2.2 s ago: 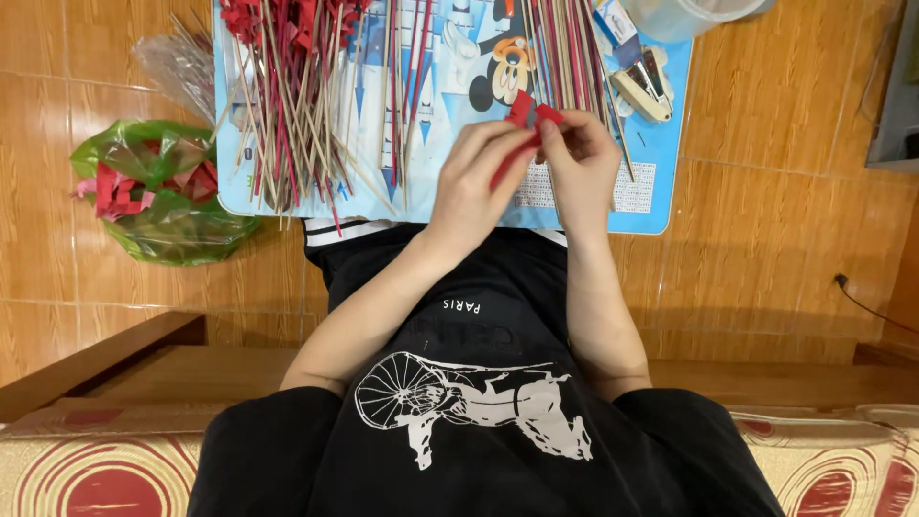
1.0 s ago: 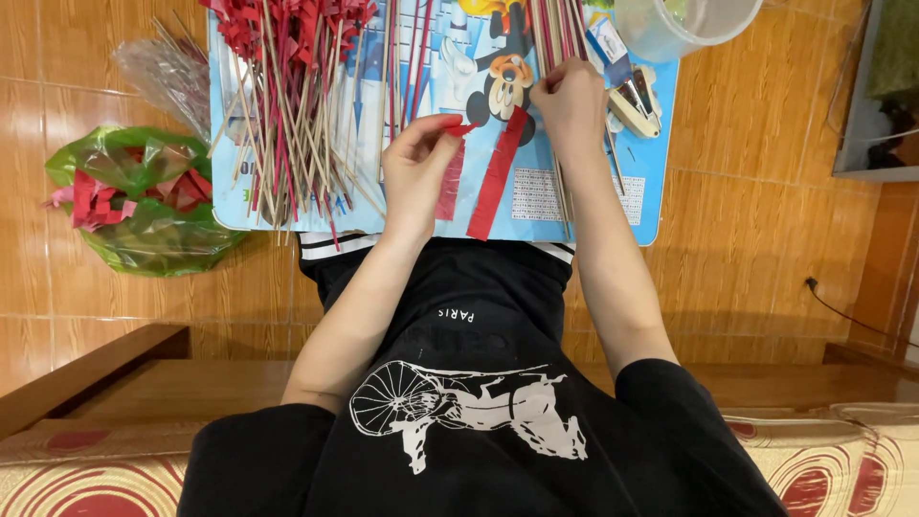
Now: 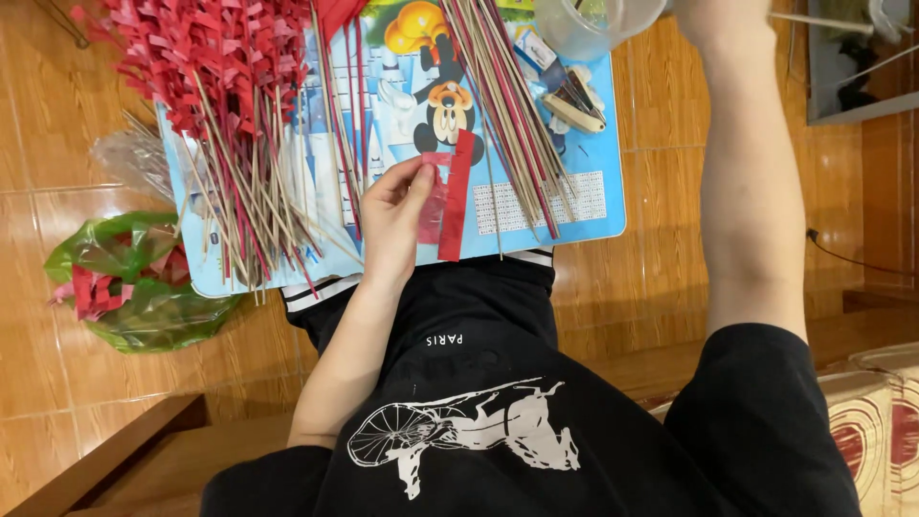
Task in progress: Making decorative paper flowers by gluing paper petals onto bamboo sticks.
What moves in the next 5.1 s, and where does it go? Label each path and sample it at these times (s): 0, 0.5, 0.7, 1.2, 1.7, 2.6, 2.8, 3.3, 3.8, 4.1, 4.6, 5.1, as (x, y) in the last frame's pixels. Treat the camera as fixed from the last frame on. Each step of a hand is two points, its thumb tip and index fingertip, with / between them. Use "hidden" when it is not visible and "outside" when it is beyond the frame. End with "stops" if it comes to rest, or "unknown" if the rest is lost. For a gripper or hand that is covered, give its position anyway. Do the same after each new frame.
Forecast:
red fringed paper strip: (434, 198) (429, 207) (430, 200) (447, 103) (468, 104) (481, 137) (484, 153) (490, 169) (484, 156) (474, 164) (448, 163) (492, 186)
thin bamboo stick: (811, 20) (745, 24) (717, 26) (573, 146) (523, 176) (509, 198) (503, 196) (489, 193) (486, 191) (483, 191) (472, 201) (485, 202)
left hand: (429, 173)/(432, 160) (430, 172)/(431, 165) (427, 166)/(421, 156) (428, 102)/(428, 86) (443, 108)/(452, 85) (445, 133)/(456, 115) (446, 133)/(454, 116) (439, 126)/(443, 107) (437, 118)/(441, 102) (431, 121)/(442, 104) (422, 115)/(430, 101) (443, 135)/(451, 107)

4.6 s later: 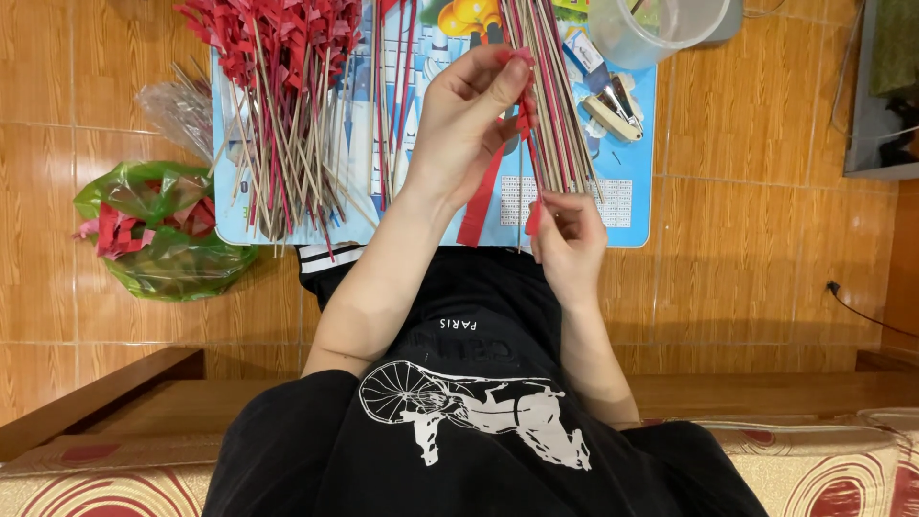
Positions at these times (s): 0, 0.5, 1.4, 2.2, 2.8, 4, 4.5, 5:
red fringed paper strip: (526, 122) (563, 152) (569, 140) (548, 114) (567, 124) (558, 108) (498, 81) (534, 73)
thin bamboo stick: (536, 169) (547, 173) (550, 173) (539, 156) (553, 159) (552, 153) (529, 154) (561, 149)
left hand: (514, 68)/(521, 58) (528, 92)/(540, 68) (551, 110)/(571, 95) (524, 92)/(530, 70) (546, 123)/(562, 111) (546, 123)/(550, 108) (501, 116)/(512, 100) (531, 101)/(541, 91)
right hand: (536, 209)/(546, 197) (548, 198)/(549, 194) (560, 190)/(536, 188) (541, 185)/(545, 187) (557, 182)/(543, 188) (566, 163)/(567, 168) unknown

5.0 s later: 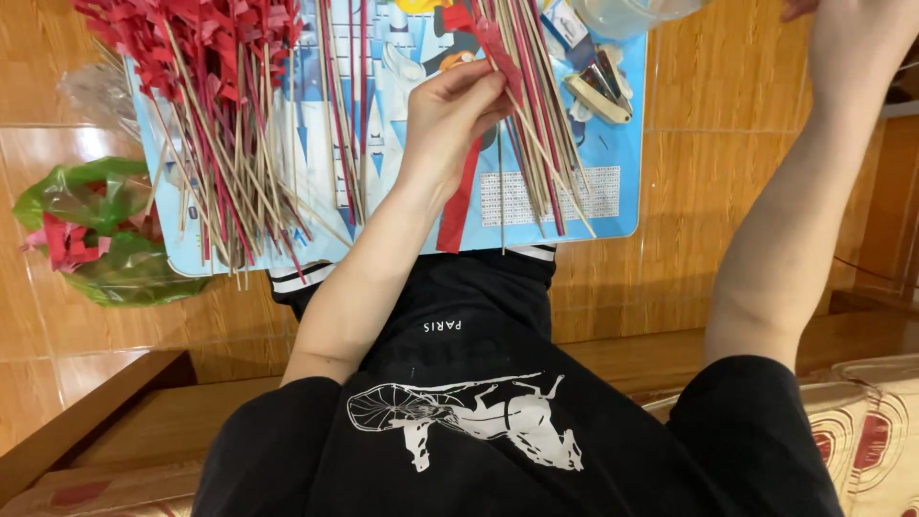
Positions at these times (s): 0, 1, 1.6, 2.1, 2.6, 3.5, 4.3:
red fringed paper strip: (492, 46) (587, 22) (601, 22) (583, 21) (588, 30) (602, 51) (504, 52)
thin bamboo stick: (528, 129) (594, 91) (620, 97) (595, 88) (590, 65) (586, 110) (520, 119)
long dark glue brush: hidden (842, 3) (753, 54) (730, 26) outside stops
left hand: (492, 78)/(503, 66) (570, 4)/(573, 4) (579, 3)/(584, 6) (550, 1)/outside outside (579, 53)/(604, 40) (493, 75)/(516, 60)
right hand: outside (890, 40)/(843, 22) (802, 52)/(753, 62) outside (607, 109)/(623, 89) (589, 138)/(560, 143) (537, 159)/(519, 159)

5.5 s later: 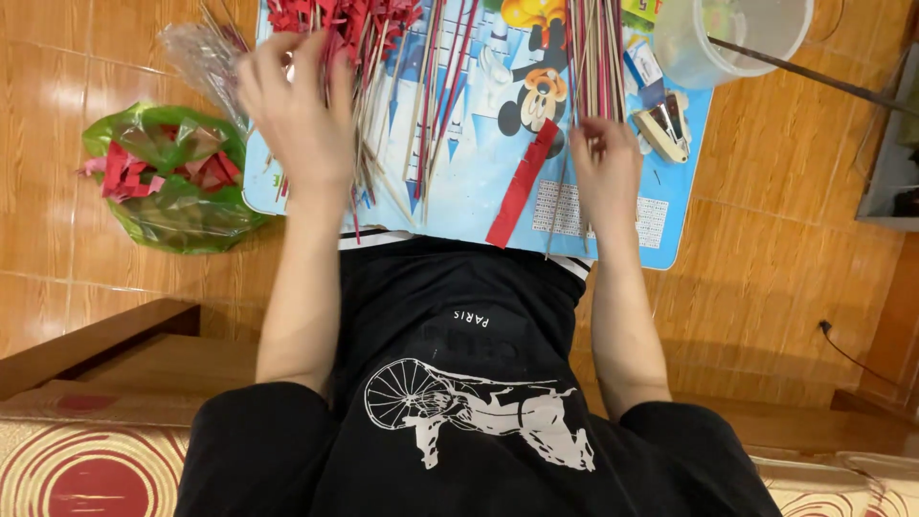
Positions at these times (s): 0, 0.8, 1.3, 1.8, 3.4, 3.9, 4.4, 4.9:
red fringed paper strip: (523, 184) (514, 178) (537, 117) (545, 122) (554, 175) (565, 119) (589, 122) (591, 146)
thin bamboo stick: hidden hidden (586, 161) (575, 199) (880, 122) (678, 142) (628, 159) (618, 169)
left hand: (345, 61)/(332, 42) (545, 124)/(542, 107) (546, 109)/(553, 78) (539, 245)/(547, 211) (570, 144)/(576, 121) (579, 81)/(592, 70) (596, 89)/(613, 68) (619, 101)/(626, 88)
right hand: (574, 129)/(584, 120) (574, 98)/(585, 99) (594, 129)/(586, 113) (555, 160)/(557, 156) (787, 36)/(789, 34) (709, 182)/(695, 170) (641, 199)/(630, 186) (627, 206)/(621, 193)

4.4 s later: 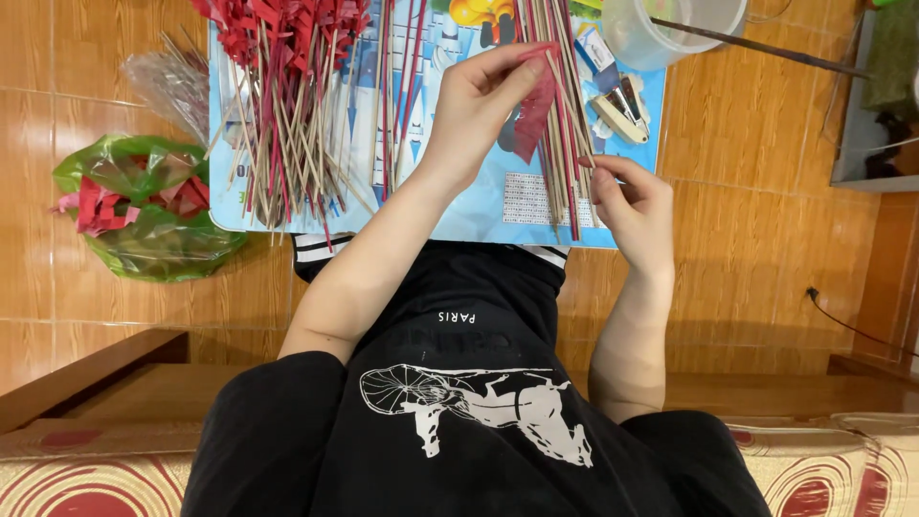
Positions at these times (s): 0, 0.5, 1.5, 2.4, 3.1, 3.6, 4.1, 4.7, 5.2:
red fringed paper strip: (534, 103) (537, 124) (547, 133) (549, 122) (551, 89) (547, 78) (545, 91) (521, 73) (521, 62)
thin bamboo stick: (580, 136) (573, 147) (584, 157) (574, 156) (563, 153) (552, 153) (543, 153) (549, 140) (552, 141)
left hand: (532, 69)/(547, 48) (551, 76)/(557, 63) (547, 95)/(546, 41) (533, 92)/(532, 37) (541, 87)/(544, 74) (535, 89)/(533, 73) (517, 71)/(520, 65) (516, 71)/(524, 44) (526, 84)/(532, 69)
right hand: (598, 173)/(587, 162) (587, 182)/(580, 171) (593, 185)/(591, 174) (589, 183)/(588, 172) (566, 187)/(574, 178) (551, 186)/(565, 180) (542, 188)/(538, 172) (556, 177)/(555, 163) (561, 178)/(562, 168)

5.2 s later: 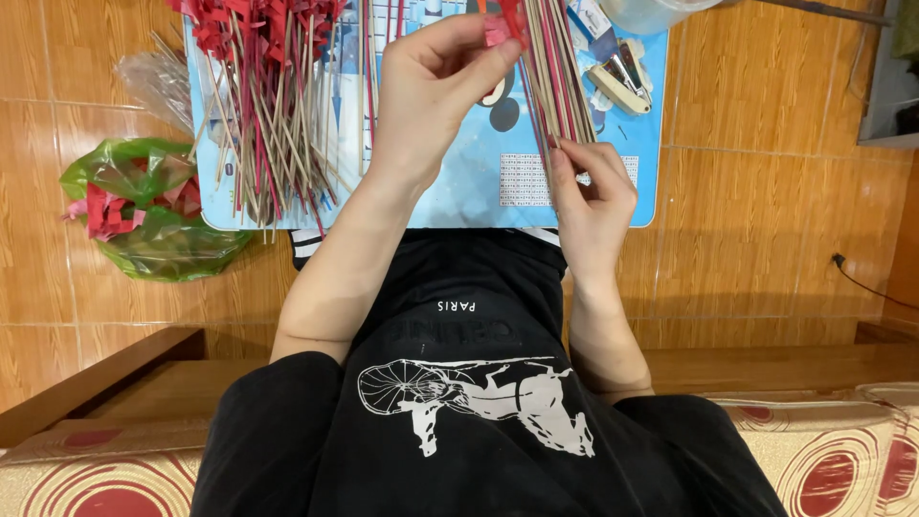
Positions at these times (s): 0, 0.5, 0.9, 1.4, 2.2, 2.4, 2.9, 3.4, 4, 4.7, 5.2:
red fringed paper strip: (504, 29) (505, 97) (511, 108) (512, 99) (508, 92) (506, 97) (514, 92) (520, 100) (522, 106) (529, 107) (528, 97)
left hand: (510, 53)/(516, 36) (510, 59)/(516, 27) (516, 71)/(519, 38) (516, 69)/(520, 36) (526, 88)/(524, 91) (522, 80)/(523, 86) (527, 98)/(525, 92) (533, 102)/(533, 101) (529, 99)/(526, 106) (542, 122)/(538, 90) (534, 106)/(534, 72)

